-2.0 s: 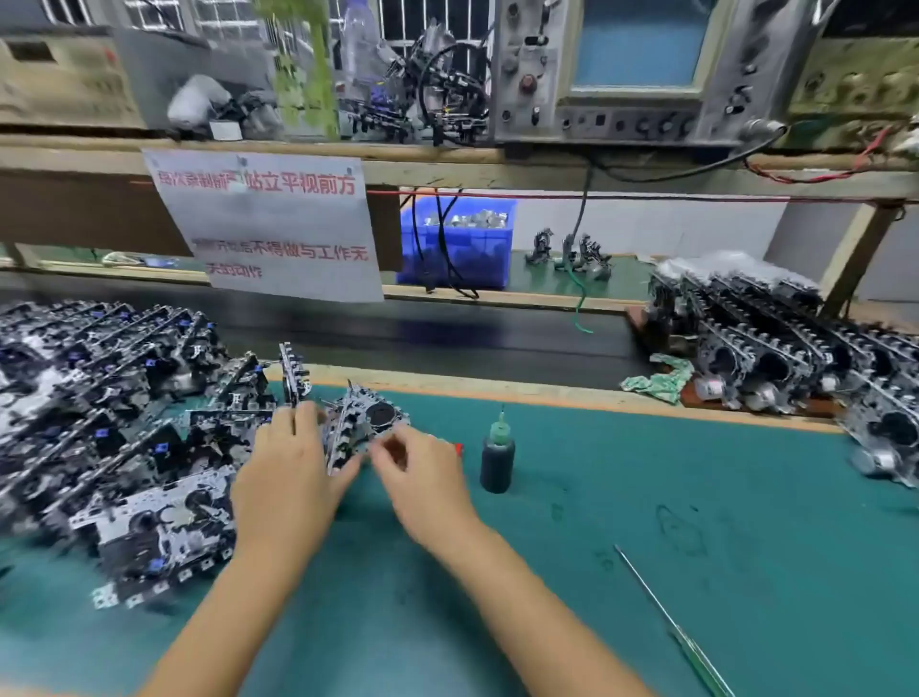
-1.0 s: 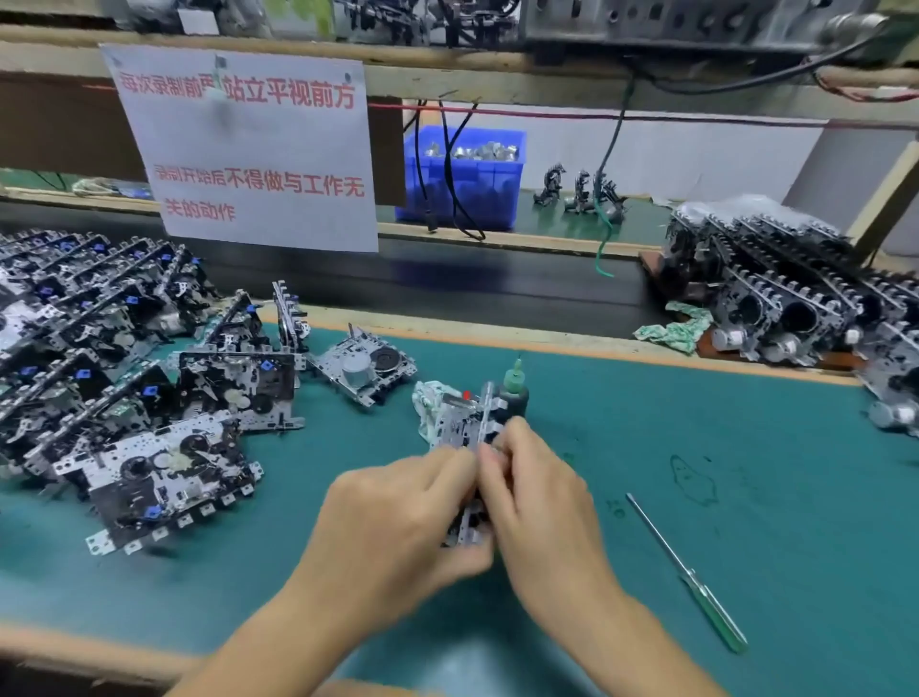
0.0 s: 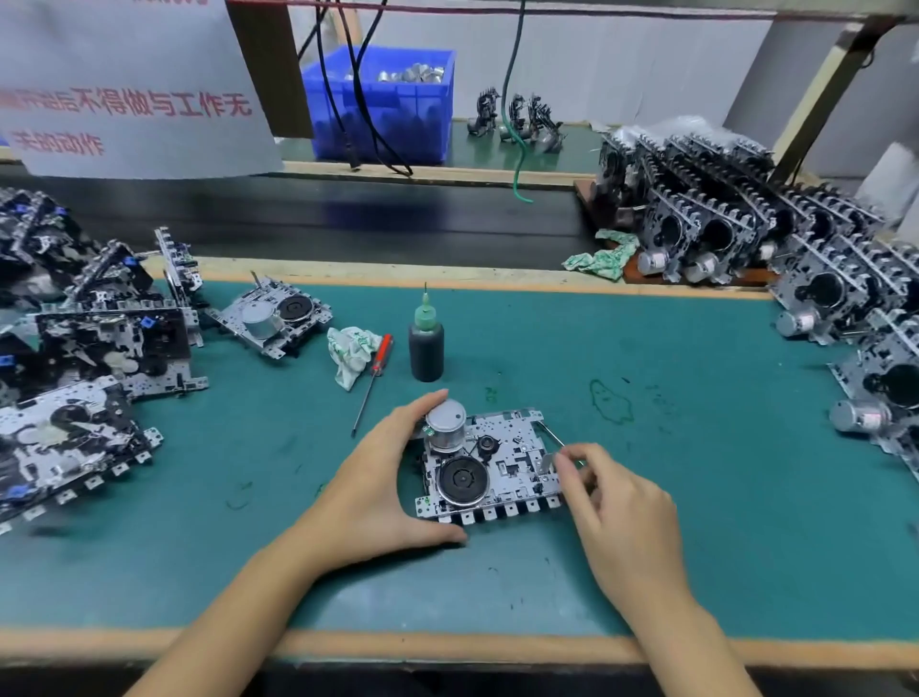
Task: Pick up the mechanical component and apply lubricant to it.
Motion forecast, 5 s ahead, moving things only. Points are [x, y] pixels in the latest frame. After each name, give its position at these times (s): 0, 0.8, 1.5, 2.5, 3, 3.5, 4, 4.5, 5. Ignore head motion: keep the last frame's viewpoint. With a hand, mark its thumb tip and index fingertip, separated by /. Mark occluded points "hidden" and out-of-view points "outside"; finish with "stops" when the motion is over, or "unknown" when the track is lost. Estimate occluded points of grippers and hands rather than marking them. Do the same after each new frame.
metal cassette mechanism with motor: [488, 463] [491, 467] [487, 464] [463, 465] [463, 464] [465, 463] [492, 467] [486, 455] [439, 414]
dark lubricant bottle with green nozzle: [427, 345] [427, 345] [426, 342] [513, 439] [507, 442] [512, 447] [624, 387] [646, 397] [576, 416]
left hand: [473, 543]/[458, 397] [474, 547]/[456, 395] [477, 539]/[457, 395] [472, 536]/[463, 407] [474, 536]/[461, 408] [472, 537]/[458, 406] [483, 453]/[467, 402] [469, 405]/[466, 386] [459, 422]/[528, 430]
right hand: [552, 453]/[560, 477] [570, 456]/[574, 493] [405, 360]/[411, 335] [500, 410]/[497, 432] [493, 412]/[489, 432] [498, 416]/[501, 433] [643, 348]/[614, 369] [679, 360]/[632, 375] [586, 377]/[553, 396]

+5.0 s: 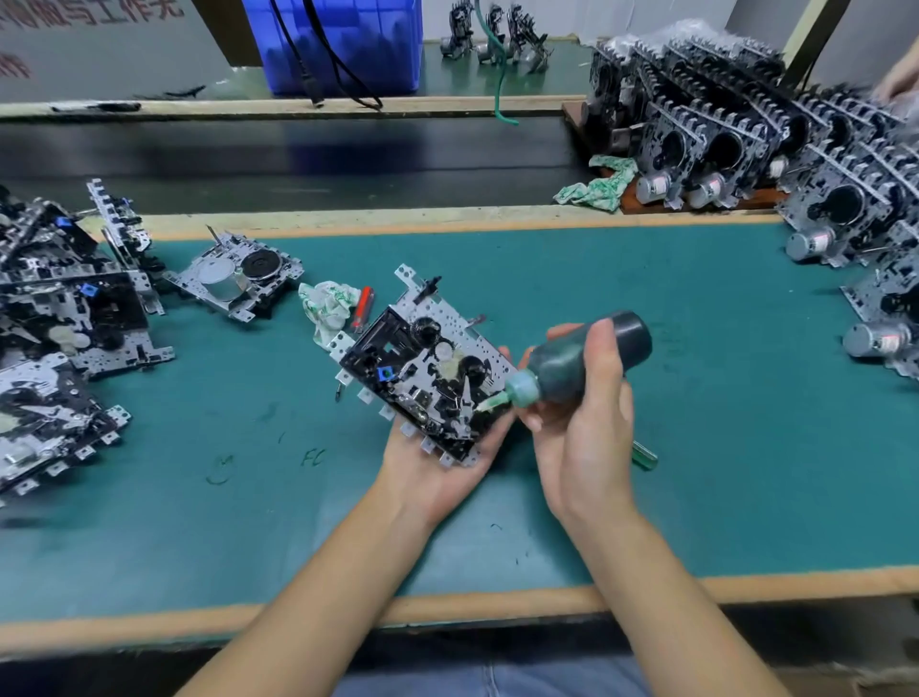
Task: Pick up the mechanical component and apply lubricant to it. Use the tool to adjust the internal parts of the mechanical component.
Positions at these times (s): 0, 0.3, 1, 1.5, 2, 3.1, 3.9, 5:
metal cassette mechanism with motor: [427, 369] [433, 377] [431, 374] [459, 405] [459, 429] [450, 417] [444, 450] [451, 454]
dark lubricant bottle with green nozzle: [577, 361] [566, 364] [571, 367] [602, 316] [523, 320] stops
green-handled screwdriver: [639, 453] [639, 453] [639, 453] [639, 453] [639, 453] [639, 453] [556, 387] [588, 532]
left hand: [450, 376]/[524, 380] [447, 377]/[474, 348] [445, 375]/[515, 397] [432, 352]/[417, 335] [441, 408]/[438, 373] [313, 334]/[474, 390] [386, 374]/[494, 414] [409, 389]/[497, 416]
right hand: [588, 316]/[550, 341] [563, 330]/[522, 342] [561, 333]/[538, 346] [576, 298]/[591, 294] [496, 335]/[523, 302] [456, 547]/[408, 452] [537, 382]/[549, 394] [488, 458]/[553, 537]

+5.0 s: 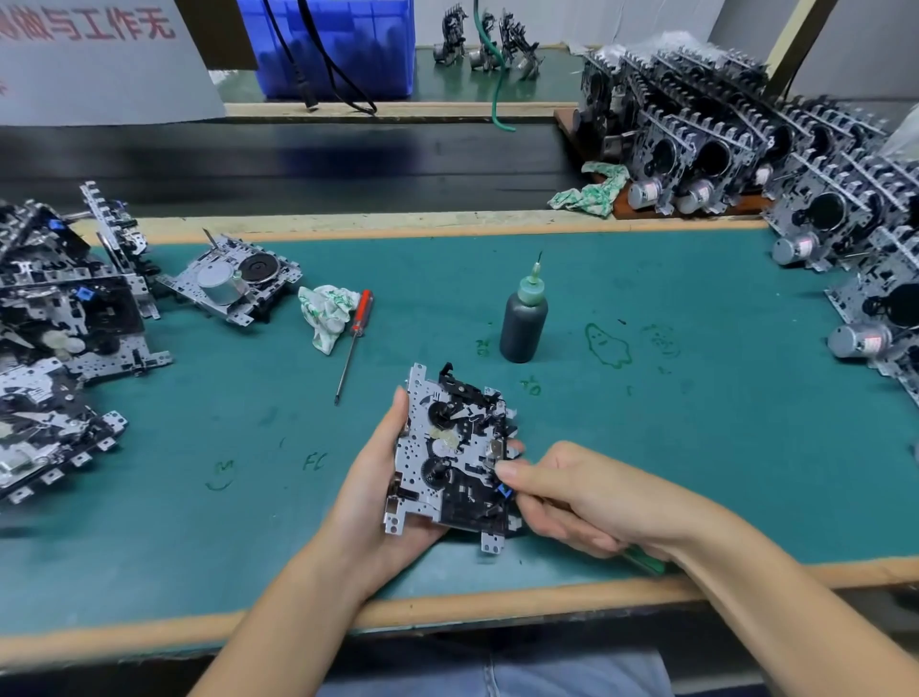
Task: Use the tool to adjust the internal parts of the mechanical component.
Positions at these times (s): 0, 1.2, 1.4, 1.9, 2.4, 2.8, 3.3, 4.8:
metal cassette mechanism with motor: [454, 456] [451, 454] [456, 472] [473, 436] [481, 440] [489, 445] stops
green-handled screwdriver: [596, 529] [556, 410] [622, 397] stops
left hand: [412, 391]/[499, 418] [362, 370]/[503, 410] [417, 369]/[510, 436] [435, 468]/[383, 491] [475, 507]/[390, 509] [476, 536]/[397, 522] [490, 522]/[397, 513] [489, 498]/[389, 517]
right hand: [492, 459]/[559, 536] [547, 403]/[541, 425] [519, 483]/[508, 392] [513, 484]/[561, 465] [511, 491]/[567, 477] [513, 489]/[578, 473] [520, 491]/[576, 479] [517, 514]/[578, 490]

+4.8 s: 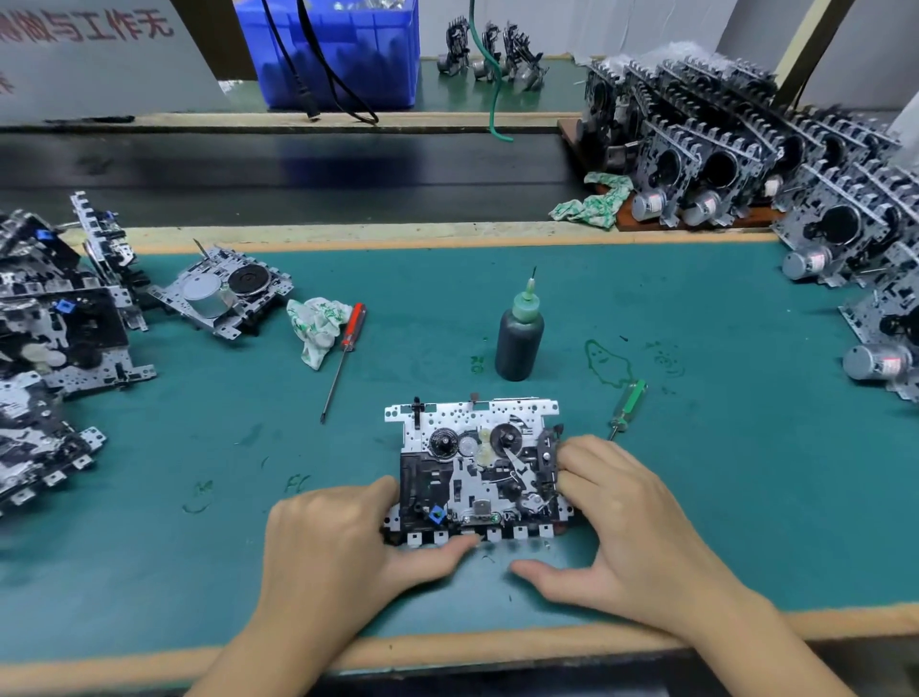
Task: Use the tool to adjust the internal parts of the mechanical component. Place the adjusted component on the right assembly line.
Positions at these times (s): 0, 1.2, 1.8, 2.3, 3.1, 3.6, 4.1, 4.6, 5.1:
metal cassette mechanism with motor: [478, 471] [445, 488] [447, 497] [449, 497] [444, 499] [614, 471] outside outside hidden
left hand: [476, 530]/[371, 547] [449, 454]/[446, 427] [479, 462]/[484, 456] [482, 462]/[484, 456] [430, 472]/[451, 446] [622, 408]/[610, 400] outside [891, 393]/outside [219, 454]/[231, 426]
right hand: [507, 547]/[574, 521] [443, 522]/[460, 461] [446, 513]/[471, 466] [481, 525]/[491, 439] [453, 491]/[494, 463] [620, 429]/[678, 451] outside outside [219, 420]/[235, 393]

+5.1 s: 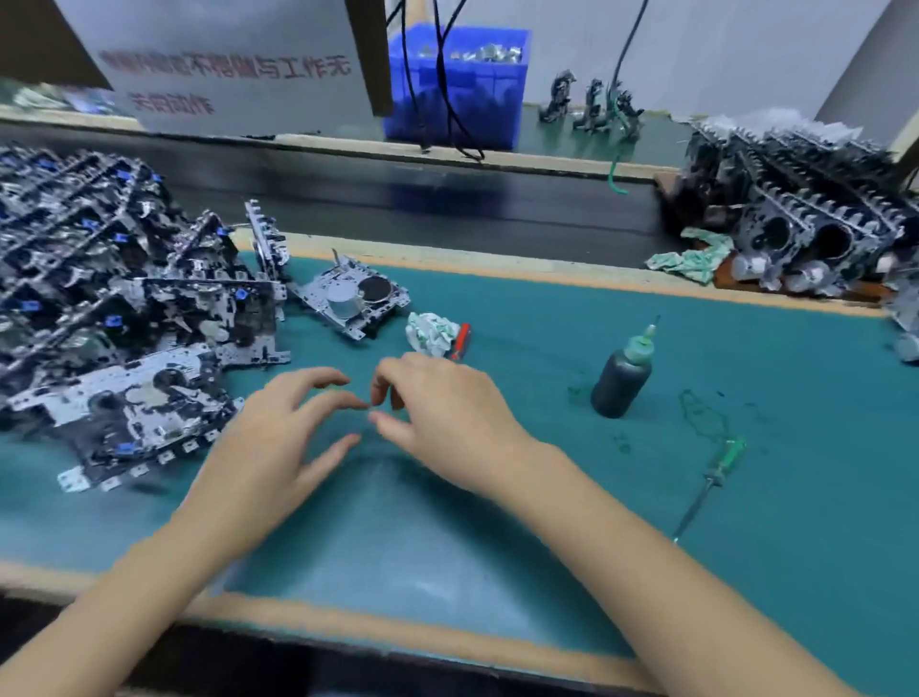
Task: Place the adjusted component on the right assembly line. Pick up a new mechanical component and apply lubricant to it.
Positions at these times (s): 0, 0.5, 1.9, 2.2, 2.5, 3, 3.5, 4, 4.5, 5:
metal cassette mechanism with motor: [136, 414] [151, 400] [593, 487] [530, 457] [669, 469] [653, 490] [644, 488] [660, 475] [638, 470] [653, 435]
left hand: [360, 440]/[359, 416] [195, 469]/[136, 373] [535, 563]/[551, 403] [493, 520]/[510, 337] [694, 558]/[681, 362] [606, 569]/[614, 406] [596, 555]/[600, 404] [607, 572]/[604, 398] [606, 577]/[591, 398] [571, 452]/[555, 379]
right hand: [361, 409]/[371, 388] [203, 408]/[230, 417] [653, 482]/[639, 496] [629, 481]/[614, 482] [648, 425]/[634, 426] [672, 454]/[667, 483] [673, 465]/[690, 507] [679, 437]/[689, 454] [631, 557]/[605, 410] [643, 538]/[604, 424]

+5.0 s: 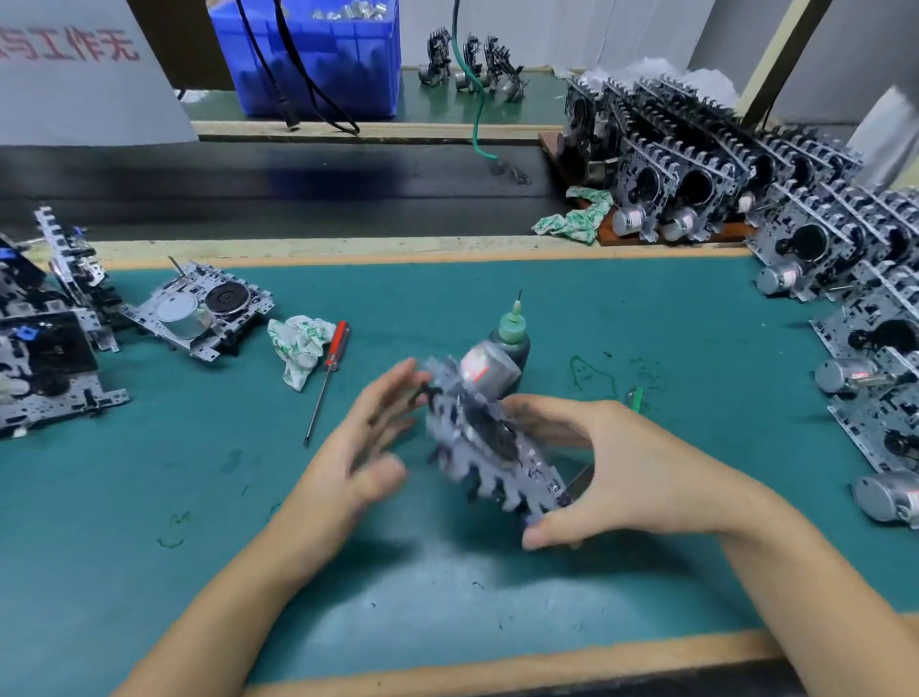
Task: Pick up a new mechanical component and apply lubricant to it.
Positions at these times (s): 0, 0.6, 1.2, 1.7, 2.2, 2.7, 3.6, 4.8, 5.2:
metal cassette mechanism with motor: [491, 438] [436, 474] [446, 487] [446, 488] [452, 487] [449, 487] [458, 499] [480, 473] [489, 489]
green-handled screwdriver: [635, 402] [635, 402] [579, 541] [582, 564] [593, 555] [587, 553] hidden [622, 427] [622, 427]
left hand: [410, 472]/[430, 373] [379, 391]/[496, 413] [391, 413]/[491, 443] [395, 415]/[492, 443] [404, 413]/[495, 444] [402, 413]/[495, 444] [469, 408]/[507, 465] [471, 541]/[383, 557] [499, 584]/[402, 569]
right hand: [516, 538]/[478, 416] [587, 463]/[565, 455] [507, 486]/[520, 538] [491, 500]/[530, 563] [488, 492]/[572, 553] [489, 494]/[573, 552] [531, 522]/[537, 461] [514, 538]/[571, 502] [510, 538]/[570, 501]

